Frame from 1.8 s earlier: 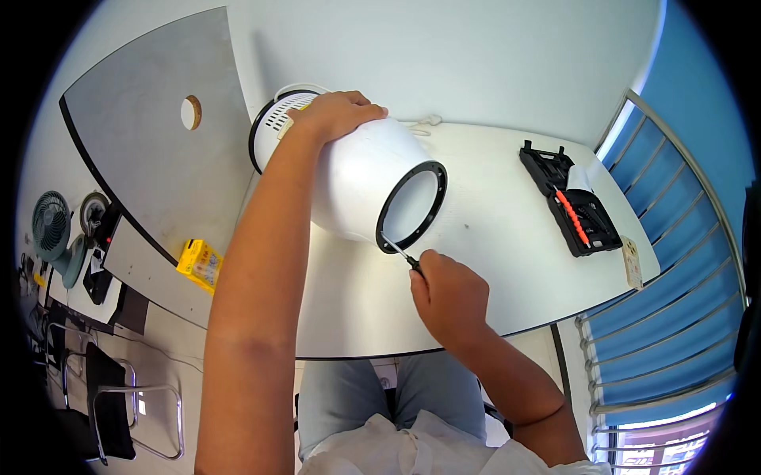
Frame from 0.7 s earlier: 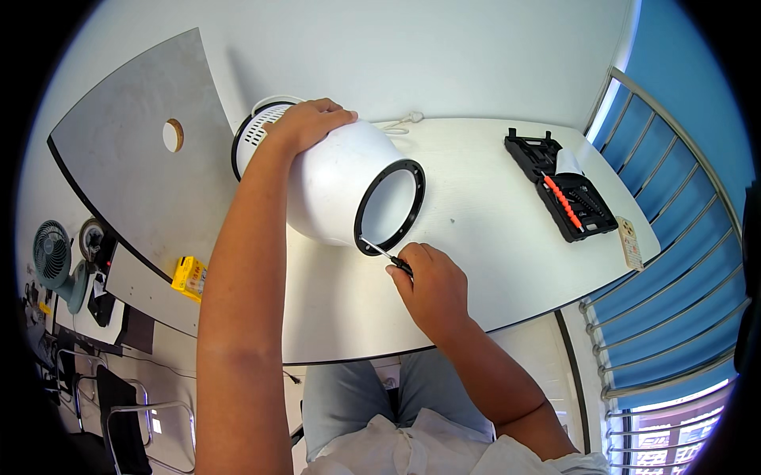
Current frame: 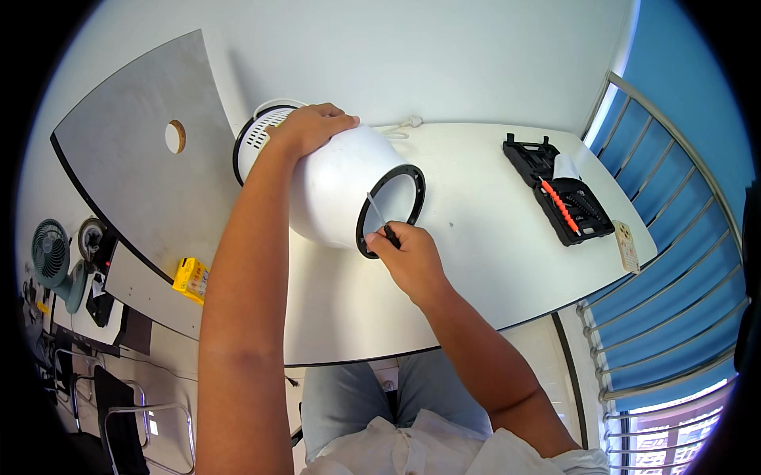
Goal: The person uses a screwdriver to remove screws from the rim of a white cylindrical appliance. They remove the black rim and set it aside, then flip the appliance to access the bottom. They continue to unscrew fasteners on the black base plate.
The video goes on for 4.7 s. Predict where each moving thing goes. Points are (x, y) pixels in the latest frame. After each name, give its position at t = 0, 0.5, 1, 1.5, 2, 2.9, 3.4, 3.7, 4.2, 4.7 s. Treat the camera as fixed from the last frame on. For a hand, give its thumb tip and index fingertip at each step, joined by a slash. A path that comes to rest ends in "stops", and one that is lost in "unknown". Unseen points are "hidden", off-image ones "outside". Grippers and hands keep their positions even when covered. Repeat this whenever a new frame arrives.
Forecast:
black-handled screwdriver: (389, 232) (382, 228) (385, 230) (387, 231) (389, 230) (386, 231) (389, 230) (388, 230) (471, 210) (462, 211)
right hand: (370, 238)/(379, 251) (366, 235)/(374, 245) (366, 237)/(370, 248) (367, 237)/(369, 246) (365, 237)/(369, 248) (365, 238)/(368, 247) (368, 239)/(369, 250) (368, 240)/(369, 249) (463, 221)/(465, 230) (455, 220)/(459, 219)

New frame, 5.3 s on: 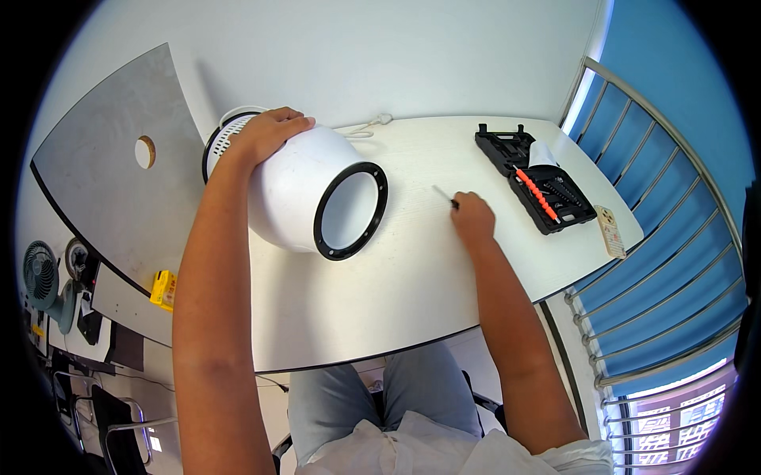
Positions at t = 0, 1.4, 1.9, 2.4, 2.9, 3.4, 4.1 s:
black-handled screwdriver: (454, 203) (366, 277) (366, 275) (363, 277) (388, 274) (386, 273) (365, 278)
left hand: (308, 126)/(297, 121) (309, 123)/(299, 122) (310, 124)/(300, 121) (313, 126)/(301, 122) (325, 130)/(309, 118) (318, 131)/(304, 122) (308, 127)/(296, 120)
right hand: (457, 206)/(457, 205) (374, 284)/(378, 287) (371, 280)/(379, 292) (362, 286)/(376, 288) (398, 269)/(387, 276) (394, 265)/(393, 284) (370, 282)/(373, 297)

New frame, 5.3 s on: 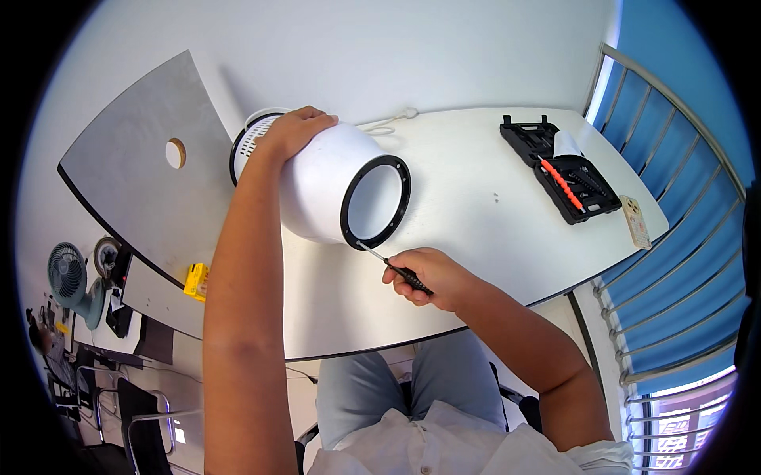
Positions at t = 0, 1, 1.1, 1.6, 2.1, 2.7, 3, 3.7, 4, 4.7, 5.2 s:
black-handled screwdriver: (392, 266) (388, 274) (390, 272) (449, 236) (396, 267) (395, 266) (394, 263) (393, 269) (393, 268) (393, 266) (387, 264)
right hand: (393, 263)/(392, 279) (403, 272)/(386, 271) (402, 275)/(387, 270) (441, 266)/(432, 229) (403, 280)/(407, 275) (400, 278)/(406, 276) (399, 271)/(405, 275) (400, 269)/(400, 287) (394, 275)/(400, 287) (402, 266)/(397, 276) (394, 275)/(398, 277)

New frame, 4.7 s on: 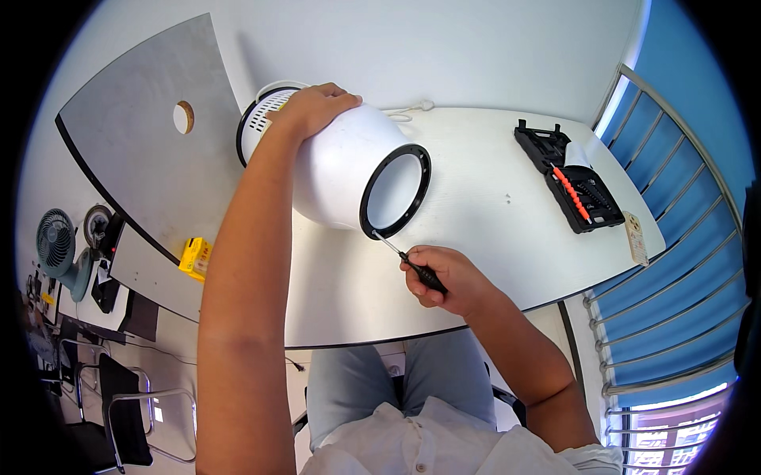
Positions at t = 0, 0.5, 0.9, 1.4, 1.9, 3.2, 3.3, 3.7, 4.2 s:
right hand: (415, 258)/(409, 268) (406, 267)/(411, 269) (410, 254)/(410, 268) (414, 259)/(403, 274) (419, 265)/(398, 279) (410, 265)/(426, 269) (409, 258)/(421, 269) (407, 264)/(423, 268) (415, 262)/(408, 266)

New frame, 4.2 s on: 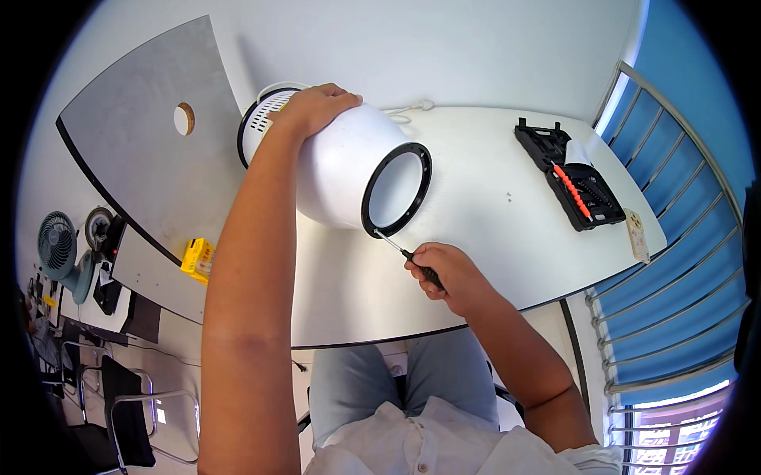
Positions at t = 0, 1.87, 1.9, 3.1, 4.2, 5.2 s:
black-handled screwdriver: (409, 255) (406, 258) (406, 258) (408, 250) (413, 250) (390, 220)
right hand: (417, 260)/(410, 265) (424, 261)/(413, 258) (425, 260)/(412, 258) (412, 259)/(428, 264) (413, 259)/(422, 250) (380, 229)/(385, 241)

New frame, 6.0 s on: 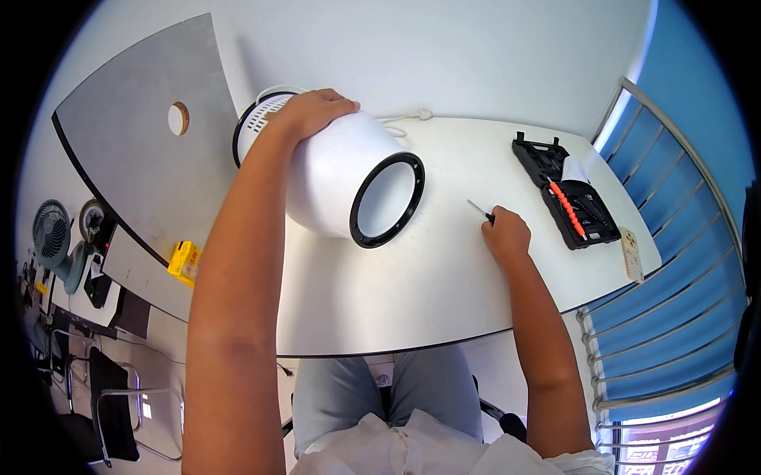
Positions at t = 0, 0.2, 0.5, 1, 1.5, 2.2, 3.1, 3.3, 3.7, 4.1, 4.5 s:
black-handled screwdriver: (490, 217) (498, 200) (464, 204) (426, 241) stops
small metal screw: (465, 227) (487, 223) stops
right hand: (491, 224)/(495, 222) (494, 210)/(496, 206) (465, 217)/(466, 204) (435, 254)/(439, 252) (432, 263)/(438, 256) (433, 259)/(436, 250) (435, 252)/(435, 266) (438, 252)/(437, 264) (428, 253)/(439, 256) (441, 250)/(444, 251) (434, 243)/(432, 260)

